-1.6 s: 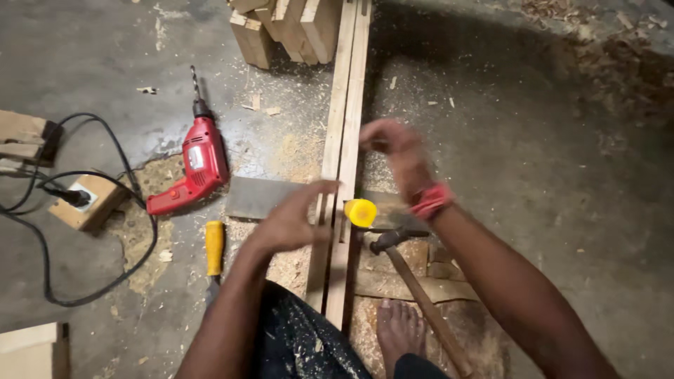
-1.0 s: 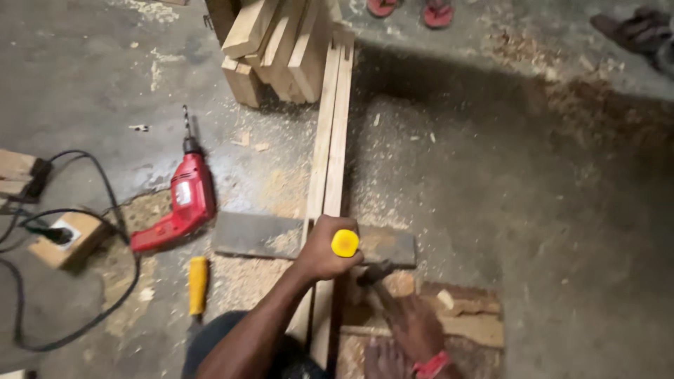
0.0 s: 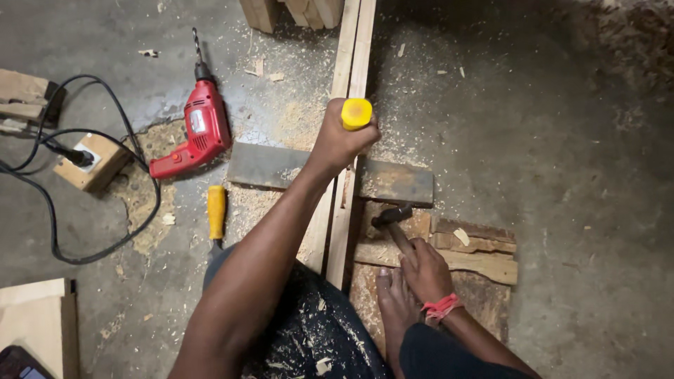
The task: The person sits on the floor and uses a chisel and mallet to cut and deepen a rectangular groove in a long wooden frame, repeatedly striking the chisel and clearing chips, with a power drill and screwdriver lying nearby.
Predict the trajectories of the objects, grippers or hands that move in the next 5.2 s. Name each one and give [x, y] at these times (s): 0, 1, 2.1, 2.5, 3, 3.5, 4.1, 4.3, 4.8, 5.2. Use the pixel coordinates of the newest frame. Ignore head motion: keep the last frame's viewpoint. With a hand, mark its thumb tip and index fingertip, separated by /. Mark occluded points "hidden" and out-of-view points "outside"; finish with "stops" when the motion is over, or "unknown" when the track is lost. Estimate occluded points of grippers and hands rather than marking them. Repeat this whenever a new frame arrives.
narrow chisel with bright yellow handle: [355, 116] [358, 114] [370, 92] [377, 98] [360, 125] [361, 151] [359, 148] [364, 143] [363, 140] [354, 130]
hammer with wooden handle: [406, 248] [406, 250] [407, 251] [407, 251] [450, 183] [393, 189] [396, 181] [612, 230] [542, 263] [395, 188]
left hand: [377, 132]/[372, 131] [377, 130]/[372, 125] [391, 103]/[383, 101] [397, 113]/[388, 118] [378, 143]/[372, 138] [374, 163]/[375, 144] [378, 159]/[370, 157] [379, 167]/[371, 156] [378, 163]/[371, 154] [377, 156]/[372, 149]
right hand: [402, 257]/[409, 245] [401, 255]/[410, 243] [402, 258]/[409, 244] [402, 259]/[411, 246] [451, 198]/[453, 156] [406, 196]/[400, 139] [412, 195]/[410, 144] [543, 169]/[557, 110] [520, 145]/[507, 139] [398, 198]/[407, 195]

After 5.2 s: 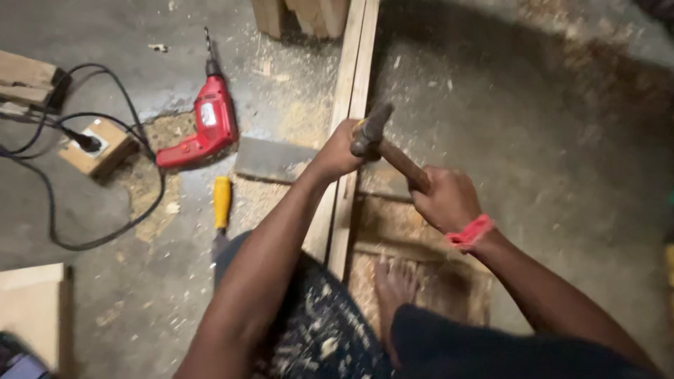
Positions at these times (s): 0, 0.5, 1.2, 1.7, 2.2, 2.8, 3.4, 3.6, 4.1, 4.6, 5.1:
narrow chisel with bright yellow handle: [360, 127] [367, 137] [365, 139] [363, 142] [365, 145] [360, 151] [364, 166] [362, 158] [363, 156] [355, 147] [324, 135]
hammer with wooden handle: [409, 169] [434, 181] [413, 153] [418, 169] [424, 174] [493, 80] [440, 194] [418, 247] [409, 256] [407, 257] [409, 250]
left hand: [380, 152]/[376, 146] [379, 156]/[374, 149] [381, 158]/[375, 151] [381, 158]/[380, 146] [377, 166]/[375, 156] [317, 132]/[329, 104] [382, 178]/[383, 149] [377, 166]/[369, 162] [381, 150]/[364, 161] [378, 141]/[368, 151] [327, 127]/[326, 126]
right hand: [400, 188]/[408, 186] [420, 189]/[417, 176] [413, 182]/[417, 176] [422, 196]/[424, 193] [425, 196]/[426, 189] [478, 91]/[485, 103] [437, 206]/[434, 211] [418, 259]/[418, 262] [402, 263]/[403, 276] stops

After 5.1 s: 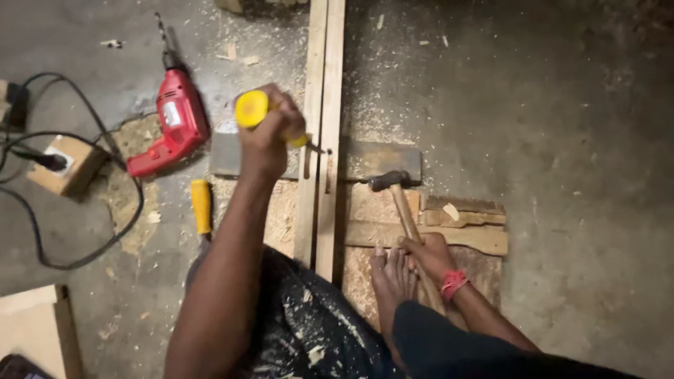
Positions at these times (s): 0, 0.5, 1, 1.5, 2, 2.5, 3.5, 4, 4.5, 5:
narrow chisel with bright yellow handle: [284, 131] [299, 117] [300, 118] [323, 122] [322, 130] [331, 128] [334, 142] [335, 141] [341, 141] [298, 178]
hammer with wooden handle: [411, 232] [413, 227] [413, 229] [439, 162] [359, 125] [372, 93] [385, 140] [399, 70] [411, 176] [413, 237]
left hand: [287, 120]/[286, 119] [309, 102]/[308, 108] [310, 102]/[310, 104] [349, 133]/[340, 132] [348, 140]/[338, 136] [350, 140]/[340, 134] [346, 156]/[348, 142] [281, 141]/[274, 102] [368, 165]/[358, 137] [331, 166]/[320, 162]
right hand: [405, 243]/[406, 256] [404, 238]/[407, 252] [404, 238]/[406, 248] [419, 185]/[426, 184] [374, 152]/[380, 144] [387, 136]/[385, 126] [393, 162]/[400, 161] [385, 99]/[407, 111] [393, 186]/[408, 198] [404, 244]/[410, 259]

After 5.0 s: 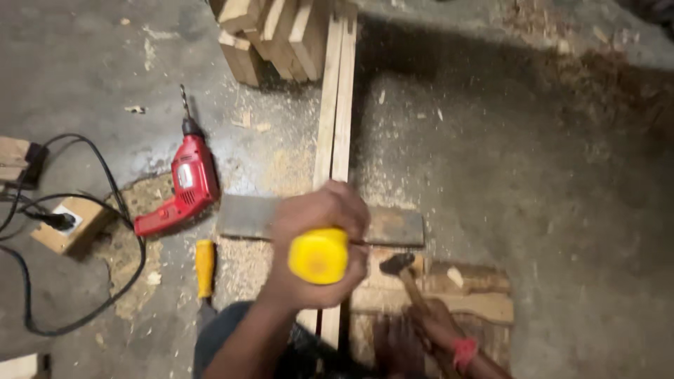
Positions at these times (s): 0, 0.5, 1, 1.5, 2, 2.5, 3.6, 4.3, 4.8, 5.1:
narrow chisel with bright yellow handle: [319, 256] [303, 201] [305, 200] [347, 219] [348, 217] [338, 211] [277, 218] [277, 225] stops
hammer with wooden handle: [417, 300] [420, 299] [421, 302] [435, 252] [431, 234] [393, 233] [407, 306] [407, 310] stops
wide chisel with worn yellow-orange handle: [204, 286] [204, 286] [204, 286] [204, 286] [204, 286] [204, 286] [204, 286] [237, 183] [323, 208] [314, 206]
left hand: [352, 246]/[343, 243] [325, 208]/[320, 203] [330, 209]/[323, 204] [364, 233]/[354, 221] [369, 230]/[359, 220] [370, 229]/[361, 219] [270, 193]/[247, 179] [253, 174]/[251, 154] [355, 210]/[343, 208] [346, 207]/[335, 209]
right hand: [408, 307]/[414, 324] [406, 305]/[414, 323] [407, 306]/[415, 323] [424, 277]/[434, 269] [416, 248]/[428, 247] [408, 247]/[416, 239] [405, 321]/[408, 321] stops

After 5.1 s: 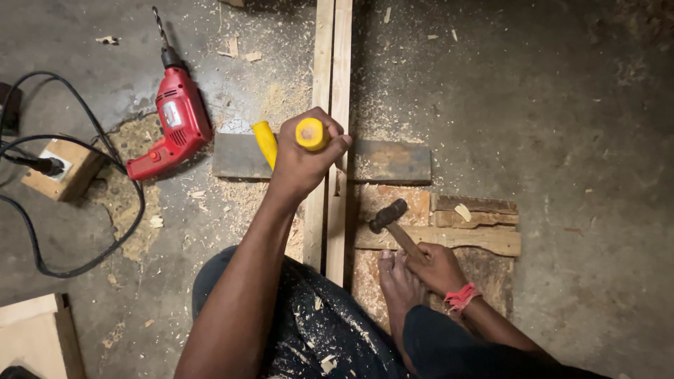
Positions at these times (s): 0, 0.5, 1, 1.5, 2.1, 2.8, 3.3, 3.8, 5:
hammer with wooden handle: [412, 249] [413, 249] [412, 249] [461, 172] [453, 106] [391, 155] [398, 157] [408, 161] [391, 216]
wide chisel with worn yellow-orange handle: [310, 135] [327, 131] [337, 133] [337, 135] [332, 139] [347, 140] [327, 155] [335, 149] [349, 182]
left hand: [347, 139]/[334, 142] [360, 134]/[345, 137] [369, 137]/[352, 137] [371, 141]/[357, 136] [373, 144]/[361, 138] [370, 154]/[364, 142] [371, 153]/[362, 146] [374, 156]/[364, 148] [369, 181]/[362, 174]
right hand: [408, 261]/[411, 260] [408, 261]/[414, 262] [408, 260]/[414, 262] [455, 196]/[455, 177] [447, 133]/[450, 124] [415, 163]/[413, 150] [416, 167]/[413, 148] [427, 171]/[428, 148] [397, 222]/[395, 211]

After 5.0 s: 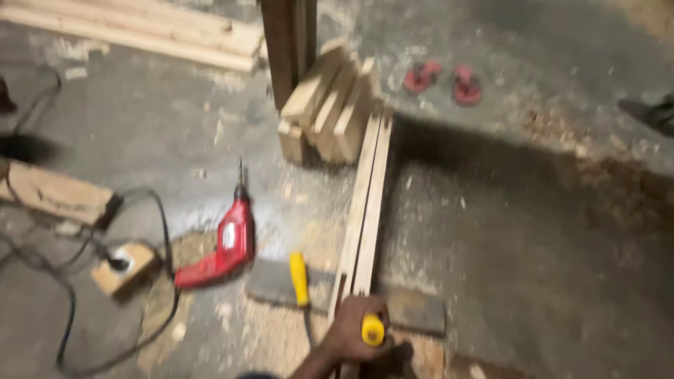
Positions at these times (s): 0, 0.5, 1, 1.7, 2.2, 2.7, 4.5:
hammer with wooden handle: [403, 364] [408, 374] outside outside outside hidden outside
wide chisel with worn yellow-orange handle: [372, 330] [368, 324] [333, 323] [349, 281] [369, 269] [390, 271] [391, 276]
left hand: [386, 325]/[380, 317] [387, 325]/[379, 319] [375, 335]/[359, 327] [376, 289]/[365, 295] [393, 280]/[385, 265] [409, 289]/[403, 294] [408, 292]/[390, 273]

